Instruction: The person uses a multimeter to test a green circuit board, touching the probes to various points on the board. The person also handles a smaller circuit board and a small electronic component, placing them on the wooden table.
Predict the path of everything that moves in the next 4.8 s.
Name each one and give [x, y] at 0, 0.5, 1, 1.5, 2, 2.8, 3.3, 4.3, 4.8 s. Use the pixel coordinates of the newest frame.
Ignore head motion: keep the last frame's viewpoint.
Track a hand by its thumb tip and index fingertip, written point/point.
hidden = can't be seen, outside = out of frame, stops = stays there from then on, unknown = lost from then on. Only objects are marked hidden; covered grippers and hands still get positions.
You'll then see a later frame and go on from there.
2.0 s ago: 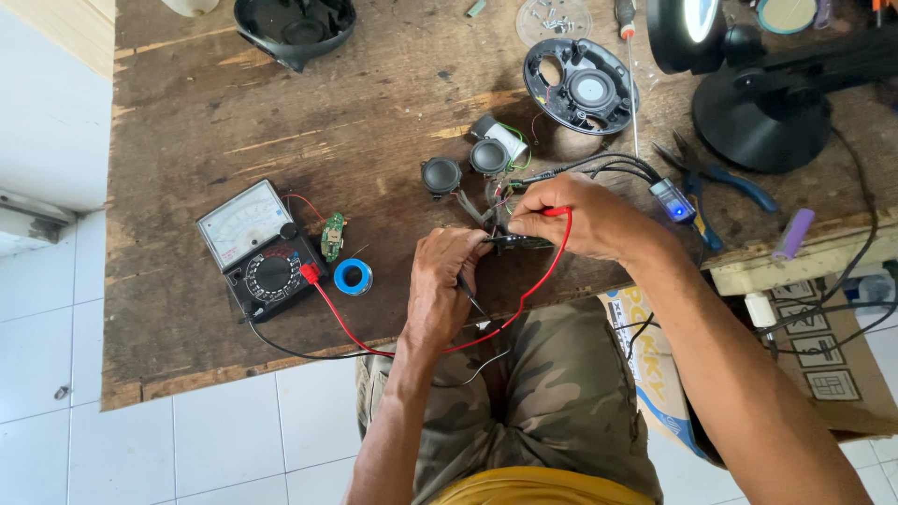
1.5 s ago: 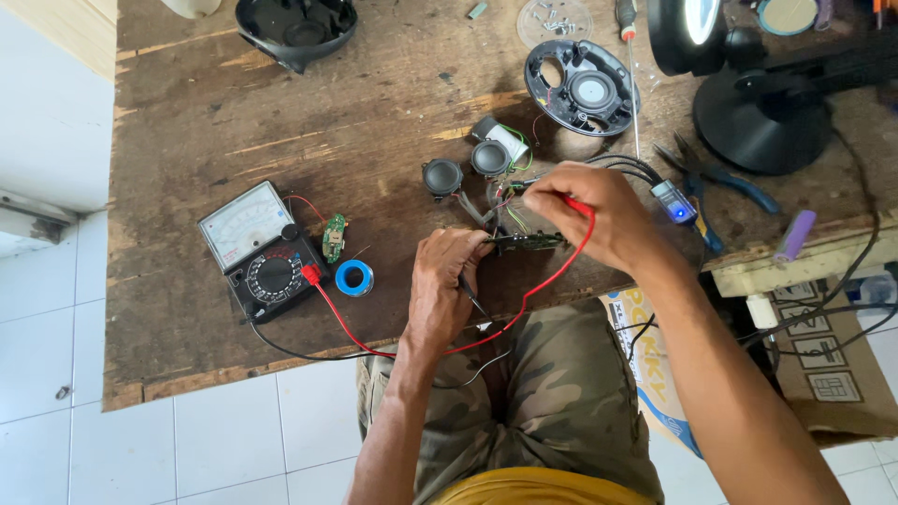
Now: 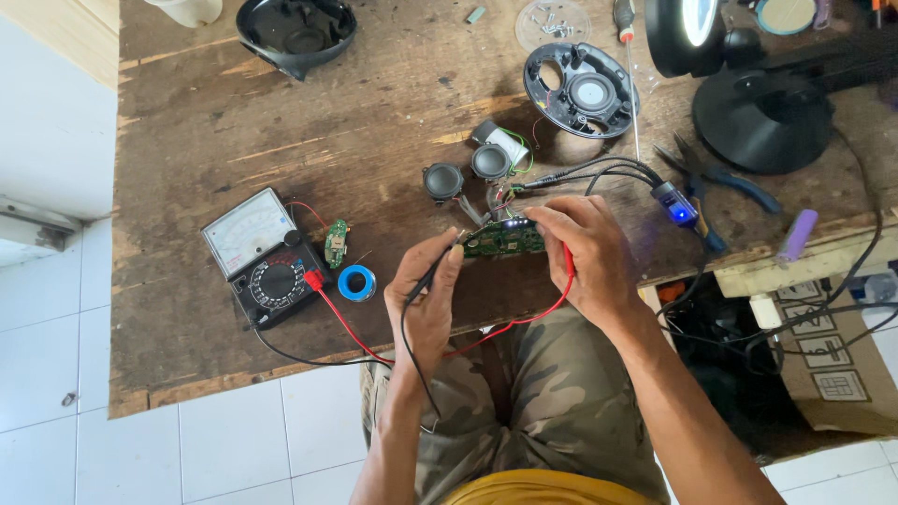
red multimeter probe: [568, 261] [566, 262] [607, 284] [580, 290] [568, 288] [568, 276] [576, 271] [567, 273] [564, 272]
black multimeter probe: [425, 279] [445, 267] [447, 272] [446, 273] [445, 285] [452, 275] stops
left hand: [456, 251]/[453, 233] [481, 251]/[479, 237] [480, 255]/[481, 246] [486, 260]/[480, 245] [472, 263]/[478, 245] stops
right hand: [544, 224]/[526, 214] [543, 226]/[525, 213] [589, 246]/[576, 220] [554, 248]/[546, 227] [539, 245]/[527, 224] [542, 240]/[533, 214] [556, 259]/[556, 249] [546, 262]/[550, 259] [540, 262]/[545, 259]

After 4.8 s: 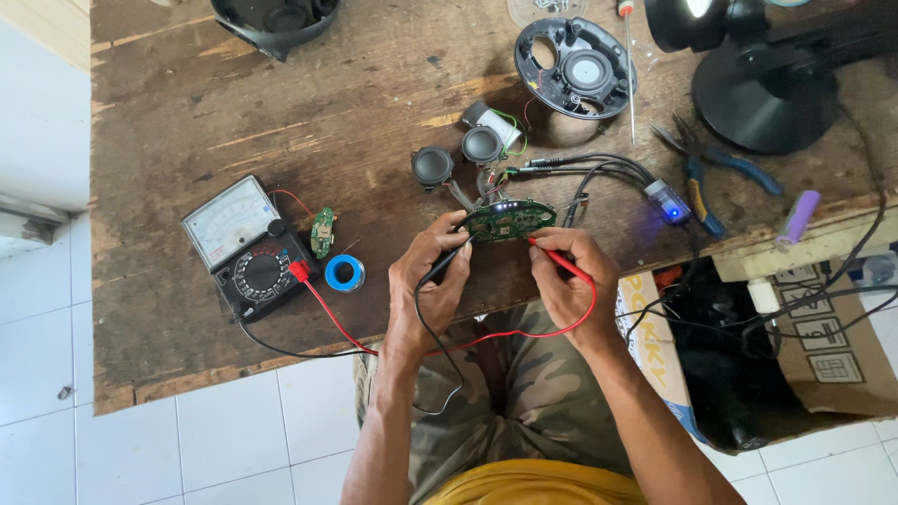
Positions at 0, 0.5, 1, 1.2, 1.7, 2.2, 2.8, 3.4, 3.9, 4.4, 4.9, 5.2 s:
red multimeter probe: [557, 258] [572, 256] [558, 256] [558, 257] [557, 257] [557, 257] [558, 256] [557, 257] [558, 258] [570, 257] [585, 253] [599, 261]
black multimeter probe: [442, 264] [441, 263] [440, 262] [440, 263] [439, 265] [439, 264] [439, 264] [438, 266] [437, 266] [434, 267] [430, 274] [420, 280]
right hand: [532, 248]/[538, 245] [547, 243]/[553, 242] [538, 247]/[542, 244] [535, 247]/[539, 244] [535, 248]/[540, 245] [535, 248]/[539, 244] [537, 247]/[541, 244] [537, 248]/[541, 245] [538, 248]/[541, 245] [551, 244]/[555, 239] [566, 241]/[564, 229] [579, 244]/[572, 229]

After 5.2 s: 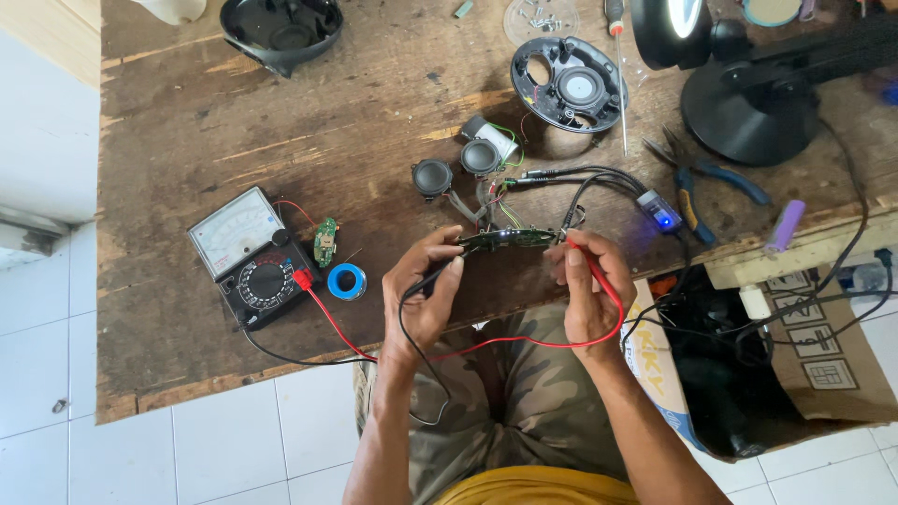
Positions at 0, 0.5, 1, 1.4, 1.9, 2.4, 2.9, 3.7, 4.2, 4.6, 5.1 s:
red multimeter probe: [593, 268] [561, 341] [502, 369] [498, 363] [512, 345] [503, 331] hidden hidden hidden hidden hidden
black multimeter probe: [424, 282] [402, 273] [452, 291] [456, 291] [460, 305] [400, 328] [400, 328] [400, 328] [400, 328] [400, 328] [344, 334]
black analog multimeter: [253, 258] [253, 258] [253, 258] [253, 258] [253, 258] [253, 258] [238, 253] [203, 212] stops
blue solder spool: [347, 282] [347, 282] [347, 282] [347, 282] [347, 282] [347, 282] [347, 282] [345, 279] [257, 290] [234, 291] [234, 291]
small green circuit board with wires: [326, 243] [326, 243] [326, 243] [326, 243] [326, 243] [326, 243] [326, 243] [326, 243] [326, 243] [323, 244] [438, 266]
left hand: [460, 260]/[463, 251] [413, 250]/[413, 230] [438, 300]/[444, 276] [434, 303]/[446, 276] [443, 328]/[448, 302] [389, 338]/[372, 307] [336, 297]/[263, 266] [363, 289]/[359, 271] [269, 311]/[247, 267] [347, 254]/[311, 234] [440, 286]/[428, 260]
right hand: [574, 251]/[568, 237] [543, 328]/[537, 306] [486, 354]/[477, 341] [499, 364]/[477, 339] [489, 356]/[489, 352] [490, 357]/[487, 354] [481, 362]/[480, 350] [483, 358]/[481, 346] [481, 360]/[480, 349] [482, 361]/[483, 353] [501, 346]/[494, 327]

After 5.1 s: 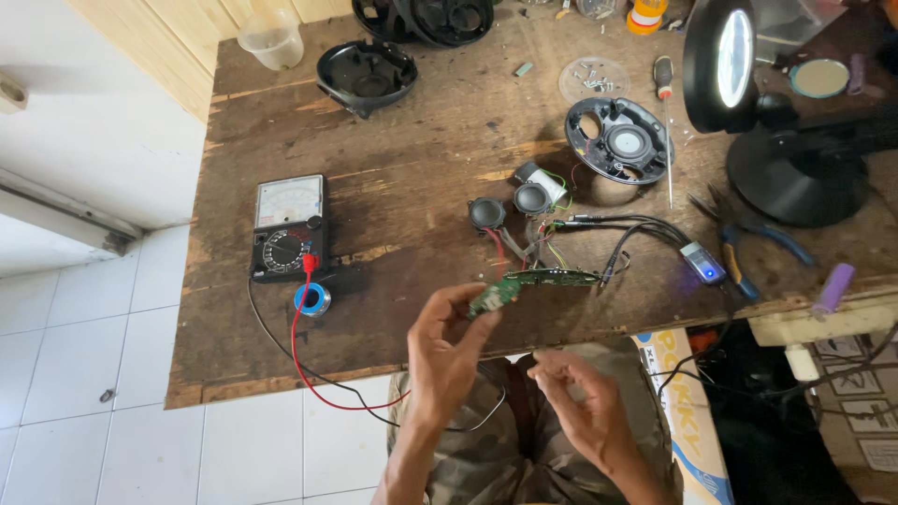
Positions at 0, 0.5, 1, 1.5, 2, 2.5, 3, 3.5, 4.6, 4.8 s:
black multimeter probe: [415, 346] [370, 347] [327, 347] [337, 372] stops
small green circuit board with wires: [494, 296] [598, 307] [609, 299] [538, 326] [550, 336] [546, 343] [540, 343] [546, 333] [425, 274] [425, 274]
left hand: [494, 314]/[484, 289] [501, 359]/[491, 323] [376, 325]/[370, 299] [523, 328]/[523, 307] [523, 333]/[531, 317] [522, 337]/[532, 323] [516, 335]/[526, 324] [539, 346]/[534, 307] [422, 287]/[421, 258] [424, 286]/[421, 265]
right hand: [543, 378]/[537, 360] [615, 327]/[618, 310] [627, 316]/[635, 288] [550, 350]/[562, 327] [559, 358]/[578, 336] [557, 374]/[577, 353] [549, 372]/[570, 353] [549, 362]/[574, 341] [568, 376]/[583, 347] [565, 375]/[581, 341]

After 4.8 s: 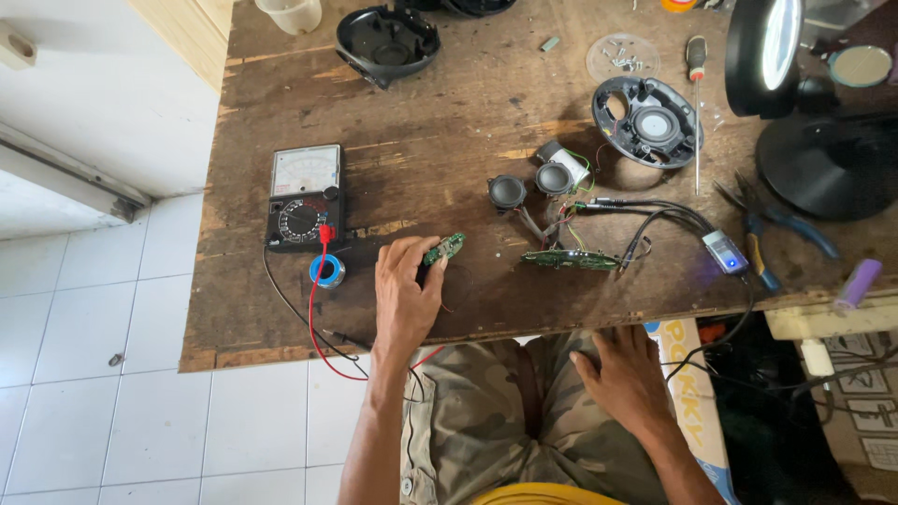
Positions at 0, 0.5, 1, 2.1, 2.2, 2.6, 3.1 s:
small green circuit board with wires: [443, 250] [458, 238] [457, 237] [461, 242] stops
left hand: [441, 262]/[440, 241] [453, 250]/[447, 218] [429, 271]/[439, 217] [460, 252]/[455, 247] [460, 252]/[458, 239] [460, 253]/[455, 243] [458, 250]/[455, 246]

